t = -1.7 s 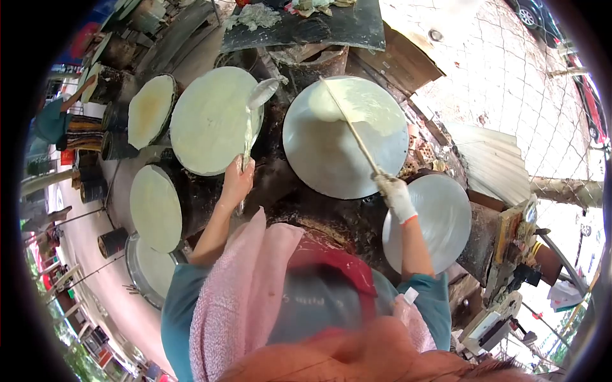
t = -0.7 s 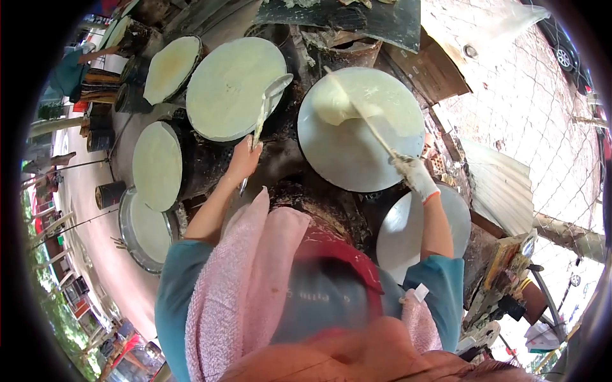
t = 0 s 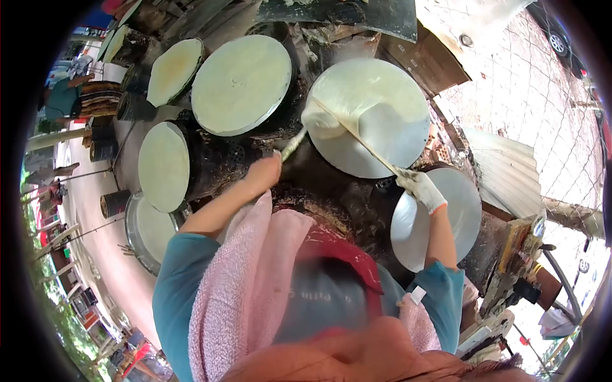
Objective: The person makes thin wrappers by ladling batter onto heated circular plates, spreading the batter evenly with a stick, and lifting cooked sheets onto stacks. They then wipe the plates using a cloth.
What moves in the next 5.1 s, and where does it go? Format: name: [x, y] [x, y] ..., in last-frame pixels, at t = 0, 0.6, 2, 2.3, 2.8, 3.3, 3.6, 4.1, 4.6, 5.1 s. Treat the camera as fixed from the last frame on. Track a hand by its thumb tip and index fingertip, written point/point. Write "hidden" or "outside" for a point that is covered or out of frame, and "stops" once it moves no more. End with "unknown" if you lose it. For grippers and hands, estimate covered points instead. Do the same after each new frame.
metal ladle: [292, 145] [239, 106] [277, 147] [274, 150] [310, 156] [355, 102] [370, 109] [326, 129] [403, 135] [458, 252]
flat wooden spreading stick: [361, 141] [314, 117] [397, 141] [411, 102] [402, 185] [386, 172] [377, 176] [328, 147] [390, 200] [445, 268]
left hand: [277, 163]/[274, 160] [235, 133]/[236, 133] [279, 175]/[278, 178] [278, 177]/[277, 180] [310, 178]/[307, 184] [354, 115]/[348, 120] [362, 120]/[357, 123] [324, 133]/[323, 135] [397, 140]/[394, 155] [453, 259]/[448, 257]
right hand: [397, 179]/[395, 172] [300, 137]/[302, 141] [390, 185]/[408, 182] [408, 140]/[419, 135] [394, 207]/[389, 200] [384, 197]/[379, 196] [350, 206]/[352, 202] [315, 176]/[314, 172] [363, 227]/[366, 220] [412, 285]/[421, 287]

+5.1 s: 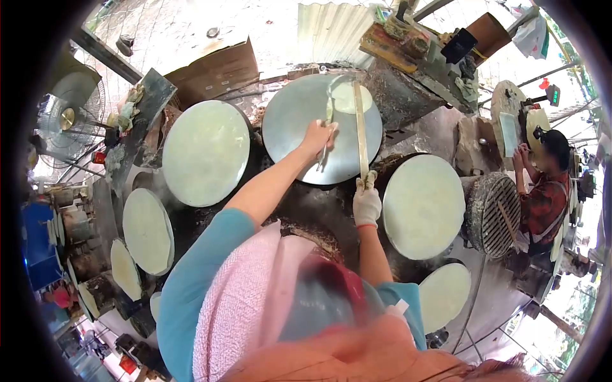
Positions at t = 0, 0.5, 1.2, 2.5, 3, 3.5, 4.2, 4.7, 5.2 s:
metal ladle: [329, 117] [254, 117] [234, 151] [239, 157] [258, 170] [231, 177] [217, 198] [238, 211] [251, 209]
flat wooden spreading stick: [361, 136] [353, 146] [364, 118] [323, 127] [327, 144] [291, 150] [320, 149] [360, 149] [361, 96]
left hand: [335, 124]/[332, 129] [259, 135]/[259, 138] [242, 172]/[243, 174] [248, 170]/[242, 175] [254, 192]/[251, 192] [235, 200]/[232, 195] [225, 219]/[226, 220] [252, 227]/[253, 229] [267, 229]/[266, 230]
right hand: [361, 181]/[374, 172] [347, 171]/[346, 170] [368, 152]/[368, 150] [366, 139]/[362, 137] [366, 155]/[361, 152] [290, 176]/[285, 184] [326, 190]/[332, 194] [361, 176]/[363, 181] [375, 135]/[385, 130]

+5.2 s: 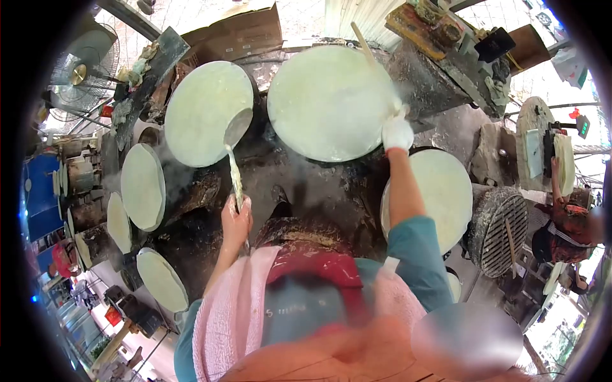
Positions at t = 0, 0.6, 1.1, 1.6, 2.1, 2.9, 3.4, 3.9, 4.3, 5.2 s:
metal ladle: [235, 176] [259, 164] [301, 105] [308, 125] [265, 140] [135, 281] [173, 343] [208, 367] outside [206, 369]
flat wooden spreading stick: [379, 74] [370, 161] [373, 156] [341, 151] [372, 151] [132, 216] [126, 226] [110, 302] [171, 325] [137, 323]
thin round wrapper sheet: [142, 186] [142, 186] [142, 186] [142, 186] [142, 186] [142, 186] [123, 196] [110, 284] [121, 317] [121, 317]
thin round wrapper sheet: [162, 280] [162, 280] [162, 280] [162, 280] [162, 280] [162, 280] [162, 280] [162, 280] [158, 287] [136, 298]
left hand: [248, 199]/[248, 200] [269, 186]/[268, 190] [306, 117]/[301, 123] [316, 134]/[314, 136] [257, 156]/[266, 164] [140, 288]/[143, 284] [176, 345]/[174, 341] [211, 369]/[207, 366] outside/[225, 381] [208, 371]/[207, 367]
right hand: [387, 118]/[399, 114] [378, 177]/[370, 181] [375, 174]/[372, 181] [340, 182]/[340, 177] [370, 170]/[367, 174] [153, 226]/[156, 214] [123, 223]/[121, 218] [105, 281]/[103, 280] [169, 314]/[166, 313] [127, 313]/[127, 313]

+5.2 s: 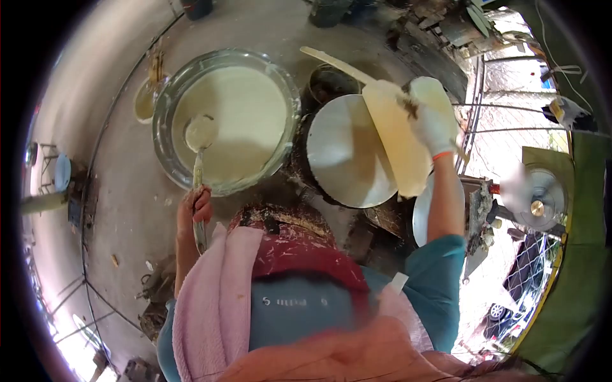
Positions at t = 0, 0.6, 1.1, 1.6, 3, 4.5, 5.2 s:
metal ladle: [198, 177] [267, 139] [280, 135] [348, 124] [265, 204] [221, 201] [208, 188]
flat wooden spreading stick: [375, 84] [514, 117] [458, 147] [390, 123] [271, 214] [234, 225] [212, 207]
thin round wrapper sheet: [400, 137] [464, 84] [432, 115] stops
dark wiping cloth: hidden hidden hidden hidden [421, 184] [312, 104] [359, 208]
left hand: [196, 186]/[205, 188] [262, 148]/[270, 152] [272, 143]/[279, 147] [322, 134]/[331, 146] [254, 210]/[261, 222] [217, 223]/[230, 213] [197, 199]/[208, 198]
right hand: [414, 115]/[410, 102] [502, 119]/[502, 118] [452, 148]/[455, 152] [394, 172]/[404, 140] [424, 197]/[422, 186] [322, 108]/[316, 98] [348, 218]/[359, 211]

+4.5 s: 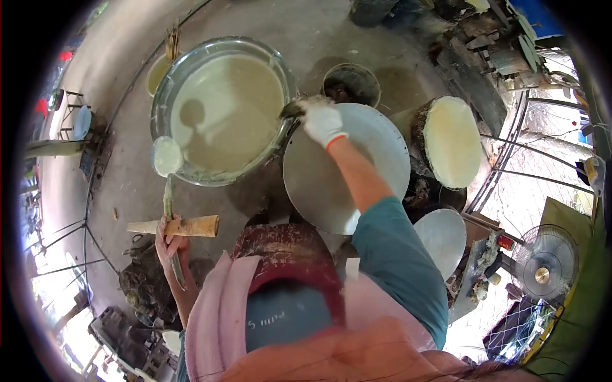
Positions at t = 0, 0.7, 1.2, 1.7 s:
metal ladle: [168, 202] [163, 186] [214, 185] [276, 216]
flat wooden spreading stick: [176, 227] [165, 205] [215, 199] [302, 214]
dark wiping cloth: [296, 109] [328, 234] [389, 266] [472, 234]
left hand: [161, 222]/[173, 216] [152, 195]/[161, 196] [197, 192]/[206, 194] [253, 230]/[272, 233]
right hand: [307, 115]/[303, 102] [312, 242]/[328, 237] [383, 281]/[392, 267] [468, 243]/[474, 236]

